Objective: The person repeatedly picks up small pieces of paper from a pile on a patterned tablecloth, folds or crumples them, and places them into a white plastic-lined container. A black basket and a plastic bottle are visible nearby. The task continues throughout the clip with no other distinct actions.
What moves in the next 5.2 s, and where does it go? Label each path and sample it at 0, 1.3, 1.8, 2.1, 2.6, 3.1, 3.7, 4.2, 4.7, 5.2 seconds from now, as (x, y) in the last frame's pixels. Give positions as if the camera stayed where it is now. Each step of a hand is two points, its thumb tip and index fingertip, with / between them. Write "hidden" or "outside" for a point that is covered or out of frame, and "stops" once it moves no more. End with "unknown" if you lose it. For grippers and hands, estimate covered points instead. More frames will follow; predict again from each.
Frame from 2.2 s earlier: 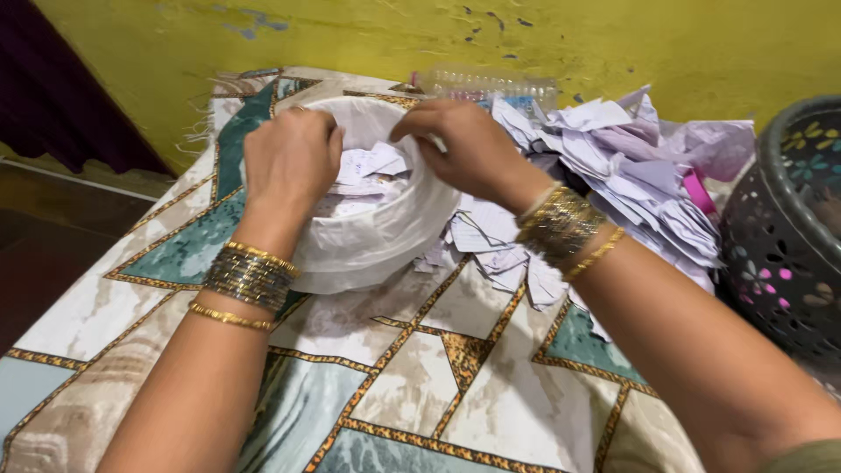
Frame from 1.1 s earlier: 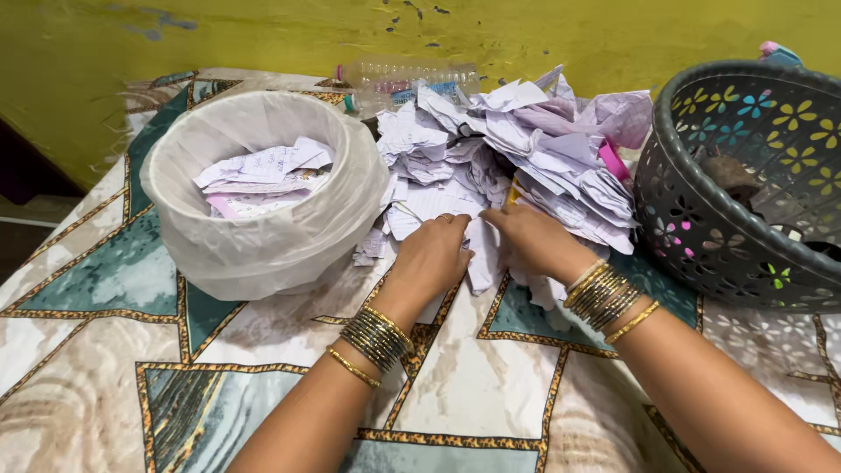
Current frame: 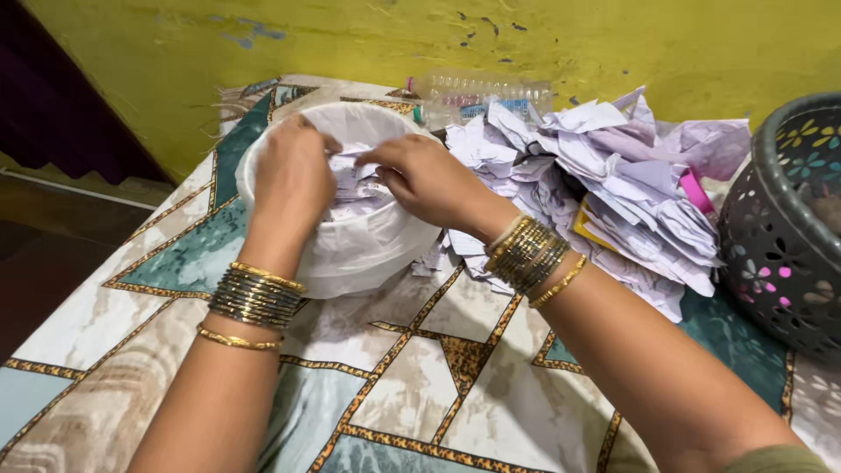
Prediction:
torn white paper pieces: (350, 171) (375, 176) stops
small pinkish paper scrap: (624, 317) (624, 317) (618, 314) (609, 302) (525, 193) (368, 164) (352, 177) stops
left hand: (324, 164)/(338, 155) (558, 260)/(567, 265) (592, 318)/(581, 276) (600, 322)/(581, 278) (520, 214)/(514, 172) (346, 155)/(345, 125) (497, 205)/(519, 191) (595, 312)/(631, 303) (490, 265)/(499, 252) (441, 271)/(439, 265)
right hand: (384, 176)/(361, 166) (617, 311)/(574, 270) (634, 335)/(599, 300) (604, 319)/(591, 296) (528, 212)/(516, 186) (397, 169)/(389, 136) (518, 213)/(511, 187) (641, 354)/(629, 327) (552, 288)/(545, 278) (501, 277)/(494, 273)

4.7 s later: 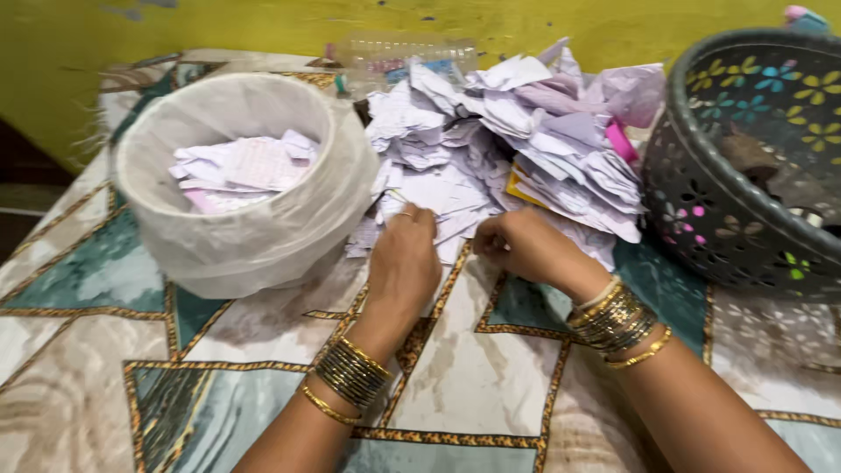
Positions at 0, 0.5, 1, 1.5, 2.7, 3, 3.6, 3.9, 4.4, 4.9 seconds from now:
tiny white paper scraps: (363, 239) (371, 235) (398, 239) (272, 153) (198, 172) (198, 172) hidden hidden hidden hidden
white paper with red writing: (440, 194) (440, 194) (440, 194) (440, 194) (438, 175) (380, 115) (181, 181) (198, 179) (142, 190) (142, 190)
left hand: (421, 241)/(428, 226) (378, 253)/(376, 247) (389, 252)/(400, 234) (238, 160)/(244, 130) (412, 175)/(415, 170) (378, 137)/(362, 94) (222, 161)/(176, 87) (275, 203)/(267, 200) (224, 149)/(237, 130) (404, 225)/(421, 203)
right hand: (487, 255)/(480, 246) (434, 251)/(428, 248) (428, 211)/(416, 208) (289, 151)/(275, 129) (458, 185)/(446, 156) (413, 123)/(410, 112) (279, 170)/(279, 169) (283, 185)/(325, 201) (313, 170)/(282, 119) (443, 221)/(422, 179)

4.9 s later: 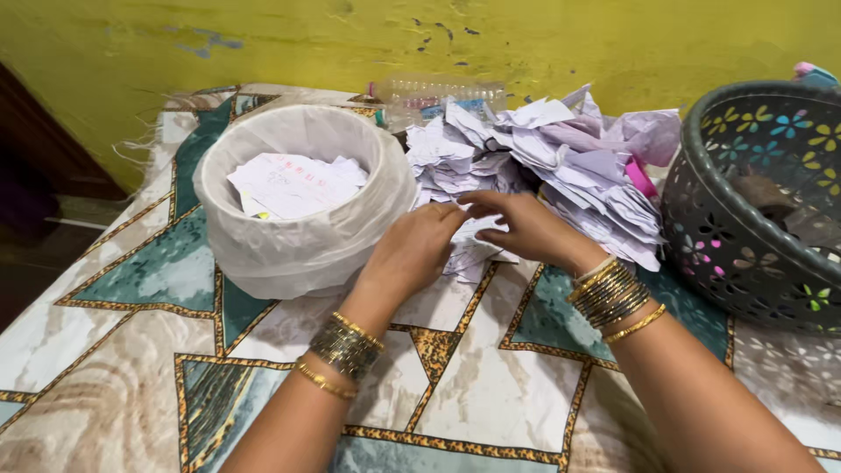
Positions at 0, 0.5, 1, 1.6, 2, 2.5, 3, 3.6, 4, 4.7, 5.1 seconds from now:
white paper with blue lines: (470, 233) (461, 220) (428, 162) (310, 184) (320, 194) (303, 191) (303, 191) (303, 191) (303, 191) hidden hidden
stack of written paper scraps: hidden hidden (409, 245) (409, 245) (409, 245) (409, 245) (409, 245) (466, 236) (421, 154) (287, 185) (292, 182)
left hand: (445, 239)/(462, 220) (434, 243)/(444, 232) (406, 157)/(409, 106) (290, 189)/(306, 164) (298, 218)/(331, 188) (309, 178)/(309, 146) (441, 255)/(458, 241) (439, 231)/(441, 230) (409, 174)/(415, 150) (280, 202)/(306, 195) (310, 206)/(298, 203)
right hand: (478, 239)/(461, 199) (489, 260)/(477, 211) (459, 159)/(461, 123) (350, 176)/(323, 162) (350, 182)/(326, 176) (394, 198)/(372, 155) (478, 238)/(464, 197) (489, 245)/(481, 186) (459, 158)/(448, 134) (336, 190)/(335, 205) (322, 188)/(314, 183)

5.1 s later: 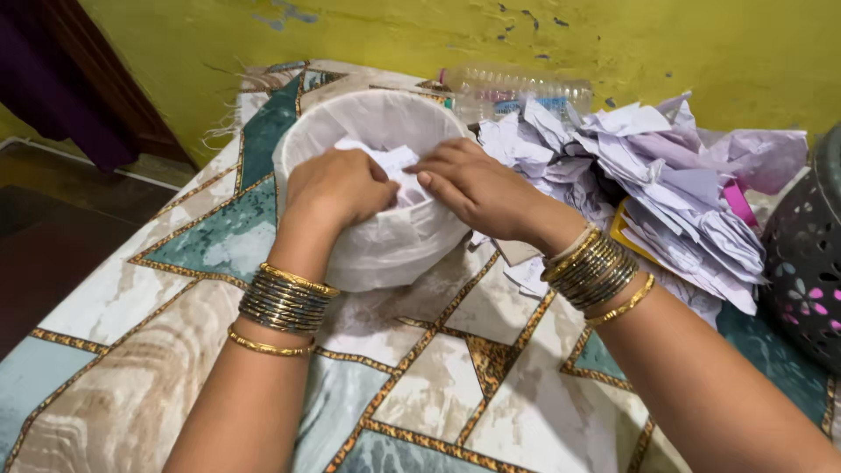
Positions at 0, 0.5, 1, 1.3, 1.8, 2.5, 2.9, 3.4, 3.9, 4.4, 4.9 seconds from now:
stack of written paper scraps: (394, 171) (353, 179) stops
beige cardboard rectangle: (516, 250) (516, 250) (542, 241) (546, 240) (553, 201) (419, 129) (411, 142) (425, 164) (417, 179) stops
white paper scraps with blue scribbles: (528, 275) (528, 275) (528, 275) (528, 275) (528, 275) (528, 275) (528, 275) (528, 275) (528, 275) (559, 245) (456, 115)
left hand: (397, 195)/(382, 190) (483, 167)/(464, 165) (528, 260)/(522, 238) (511, 255)/(513, 246) (522, 234)/(520, 230) (383, 144)/(362, 95) (406, 174)/(398, 140) (417, 159)/(407, 134) (524, 259)/(541, 240) (515, 255)/(522, 244) (395, 148)/(419, 113)
right hand: (420, 180)/(406, 172) (500, 204)/(492, 144) (550, 263)/(558, 235) (550, 254)/(557, 220) (558, 210)/(572, 179) (465, 165)/(474, 95) (457, 164)/(454, 124) (476, 192)/(474, 147) (545, 260)/(540, 217) (556, 258)/(539, 227) (472, 154)/(464, 124)

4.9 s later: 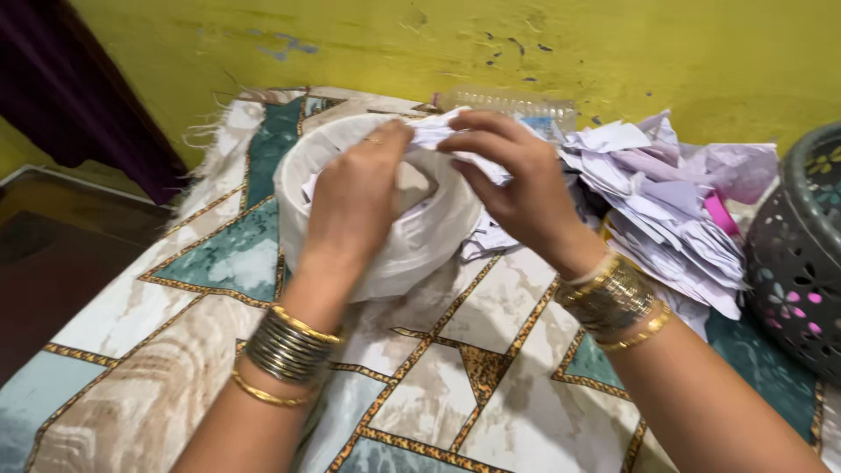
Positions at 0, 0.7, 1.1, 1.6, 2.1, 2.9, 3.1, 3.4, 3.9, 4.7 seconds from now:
white paper scraps with blue scribbles: (434, 133) (364, 174) (380, 180) (366, 175) (366, 175) (366, 175) (366, 175) (366, 175) (366, 175) hidden
long folded white paper: (607, 138) (607, 138) (607, 138) (607, 138) (613, 144) (563, 162) (559, 209) (552, 173) (402, 120) (370, 184)
left hand: (384, 164)/(405, 132) (358, 191)/(367, 185) (354, 169)/(370, 155) (504, 194)/(521, 177) (576, 231)/(593, 218) (539, 214)/(564, 179) (525, 213)/(538, 205) (509, 181)/(514, 171) (324, 148)/(342, 125) (358, 221)/(363, 196)
right hand: (453, 167)/(444, 141) (409, 179)/(383, 172) (433, 184)/(407, 159) (533, 227)/(531, 170) (606, 206)/(635, 163) (600, 213)/(593, 200) (586, 230)/(583, 217) (569, 197)/(583, 149) (444, 127)/(433, 106) (379, 208)/(428, 221)

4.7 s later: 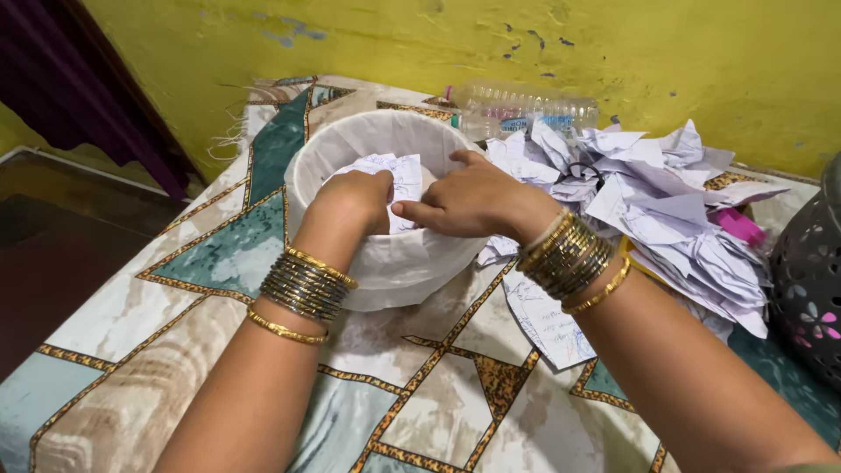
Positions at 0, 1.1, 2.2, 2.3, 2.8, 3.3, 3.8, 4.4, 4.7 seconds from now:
large white sheet with blue stamp: (549, 319) (549, 319) (559, 181) (507, 131) (380, 180) (386, 196) (393, 190) stops
left hand: (376, 221)/(381, 195) (558, 270)/(565, 243) (519, 165)/(499, 102) (464, 135)/(441, 75) (348, 182)/(349, 132) (356, 209)/(379, 185) (359, 162)/(371, 157) (547, 155)/(560, 148) (622, 197)/(634, 185)
right hand: (404, 210)/(451, 224) (587, 279)/(572, 214) (577, 198)/(618, 104) (553, 169)/(582, 88) (408, 205)/(390, 158) (413, 232)/(397, 196) (407, 178)/(380, 163) (567, 175)/(561, 156) (639, 211)/(634, 192)

